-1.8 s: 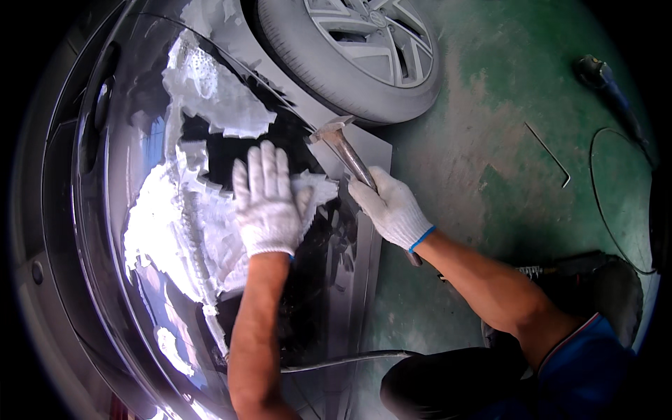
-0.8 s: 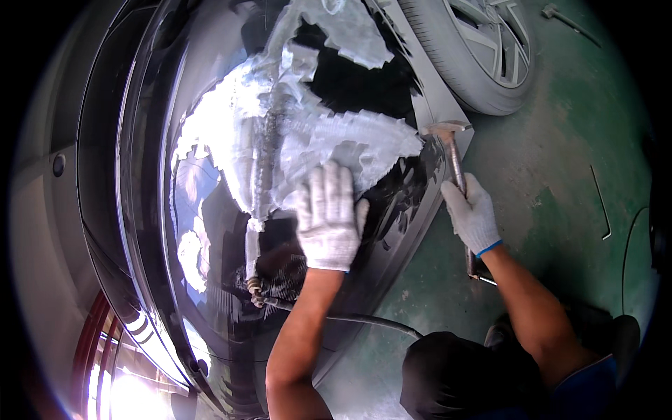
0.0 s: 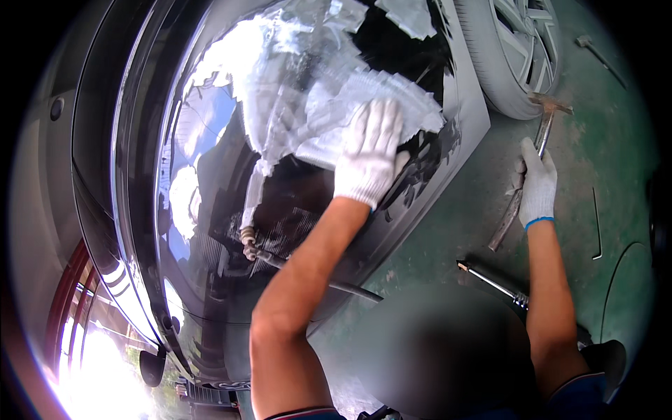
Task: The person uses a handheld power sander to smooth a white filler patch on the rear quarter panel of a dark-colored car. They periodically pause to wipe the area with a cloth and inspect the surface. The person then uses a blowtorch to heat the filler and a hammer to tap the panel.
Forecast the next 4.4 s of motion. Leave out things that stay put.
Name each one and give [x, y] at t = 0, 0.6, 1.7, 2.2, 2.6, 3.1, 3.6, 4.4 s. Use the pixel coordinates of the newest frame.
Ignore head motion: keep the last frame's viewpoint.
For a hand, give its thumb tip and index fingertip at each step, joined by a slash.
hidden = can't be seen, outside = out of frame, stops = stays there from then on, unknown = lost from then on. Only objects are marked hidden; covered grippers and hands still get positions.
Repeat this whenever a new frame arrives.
metal body hammer: [539, 152] [548, 159] hidden hidden [604, 335] [526, 324] [320, 246] [319, 238]
left hand: [404, 156]/[394, 115] [314, 146]/[306, 104] [272, 232]/[315, 205] [300, 209]/[343, 176] [295, 245]/[332, 221] [308, 206]/[346, 174] [263, 226]/[304, 196] [268, 228]/[308, 199]
right hand: [525, 138]/[525, 154] [542, 136]/[540, 151] [548, 372]/[537, 380] [554, 365]/[544, 374] [530, 360]/[522, 368] [491, 327]/[483, 326] [308, 248]/[311, 267] [311, 234]/[312, 256]

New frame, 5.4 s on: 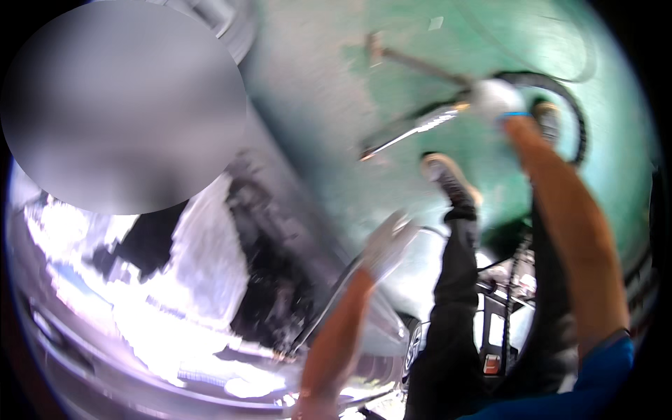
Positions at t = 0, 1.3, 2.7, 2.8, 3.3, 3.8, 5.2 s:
metal body hammer: [420, 65] [379, 84] stops
slide-hammer dent puller gun with copper tip: [436, 119] [404, 276] [400, 276] [399, 274] [400, 273] [369, 276] [369, 276]
left hand: [410, 228]/[403, 214] [328, 263]/[355, 252] [374, 260]/[368, 235] [381, 258]/[373, 234] [366, 250]/[374, 229] [251, 278]/[261, 270] [253, 263]/[263, 276]
right hand: [475, 106]/[478, 101] [574, 292]/[552, 296] [557, 292]/[533, 285] [557, 292]/[533, 285] [557, 294]/[536, 292] [559, 287]/[539, 285] [555, 280]/[536, 279]

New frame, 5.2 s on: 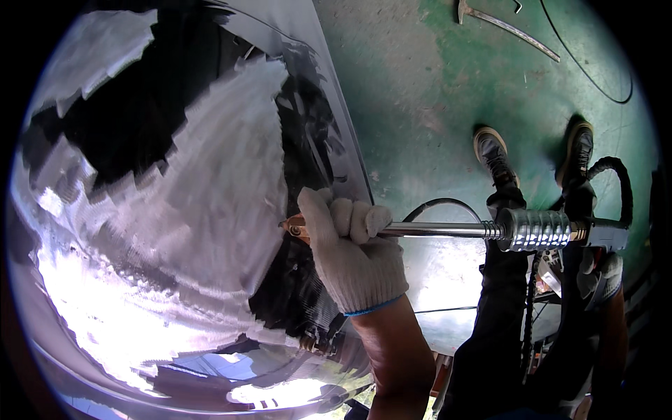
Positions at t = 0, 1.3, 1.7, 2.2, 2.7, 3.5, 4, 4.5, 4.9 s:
slide-hammer dent puller gun with copper tip: [475, 230] [477, 222] [481, 223] [484, 217] [484, 227] [484, 221] [480, 223] [484, 229] [483, 233]
left hand: [305, 192]/[322, 213] [498, 190]/[504, 177] [492, 184]/[502, 168] [277, 207]/[308, 197] [285, 196]/[298, 202] [336, 211]/[353, 185] [484, 200]/[495, 187] [258, 220]/[287, 220] [278, 208]/[298, 218]

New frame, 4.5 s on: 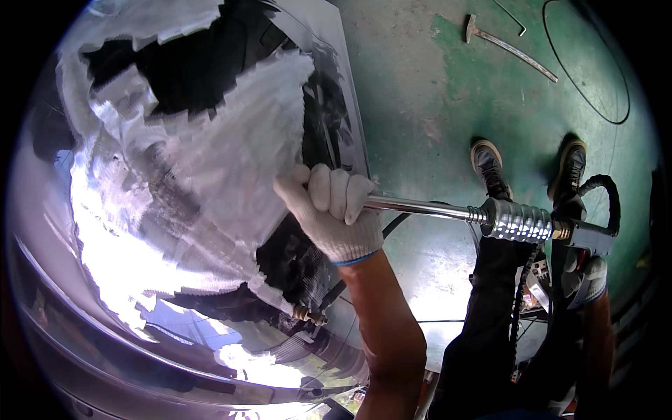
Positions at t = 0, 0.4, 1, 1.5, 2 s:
left hand: [276, 181]/[301, 183] [295, 172]/[310, 184] [319, 178]/[339, 175] [467, 182]/[476, 169] [277, 189]/[297, 200]

